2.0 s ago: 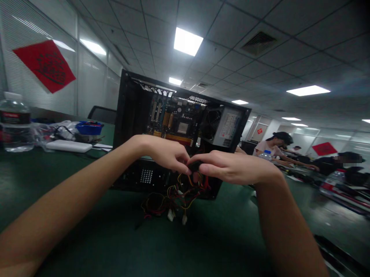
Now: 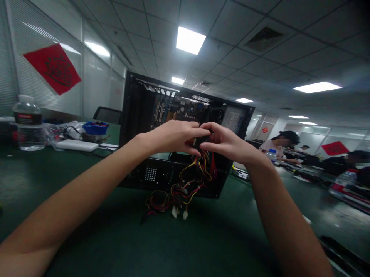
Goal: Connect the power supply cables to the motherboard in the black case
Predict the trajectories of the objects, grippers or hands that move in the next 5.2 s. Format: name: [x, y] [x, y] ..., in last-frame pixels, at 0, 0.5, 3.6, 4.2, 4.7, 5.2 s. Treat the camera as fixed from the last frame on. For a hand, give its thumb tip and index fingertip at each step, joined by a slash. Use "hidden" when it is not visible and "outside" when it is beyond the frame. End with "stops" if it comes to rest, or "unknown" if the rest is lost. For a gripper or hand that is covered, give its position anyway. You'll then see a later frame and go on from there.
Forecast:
multicolored power supply cable bundle: [192, 174] [189, 179] [171, 171] stops
left hand: [196, 154]/[208, 136] [191, 151]/[196, 142] [175, 146]/[174, 149] [177, 148]/[176, 147] stops
right hand: [200, 147]/[197, 135] [198, 151]/[190, 149] [189, 149]/[185, 151] [189, 150]/[185, 151] [189, 149]/[187, 150] [184, 149]/[182, 149]

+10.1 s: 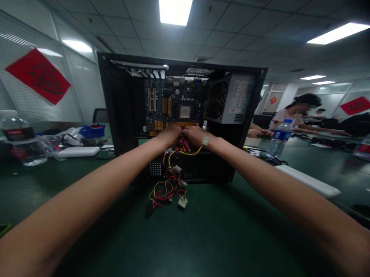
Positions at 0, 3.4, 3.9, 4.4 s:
multicolored power supply cable bundle: [175, 162] [169, 162] [169, 164] [161, 163]

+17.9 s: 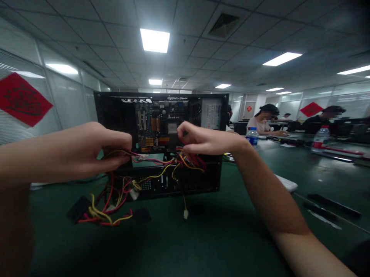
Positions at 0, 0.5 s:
multicolored power supply cable bundle: [151, 169] [150, 177]
right hand: [181, 152]/[180, 142] [210, 183]/[194, 177]

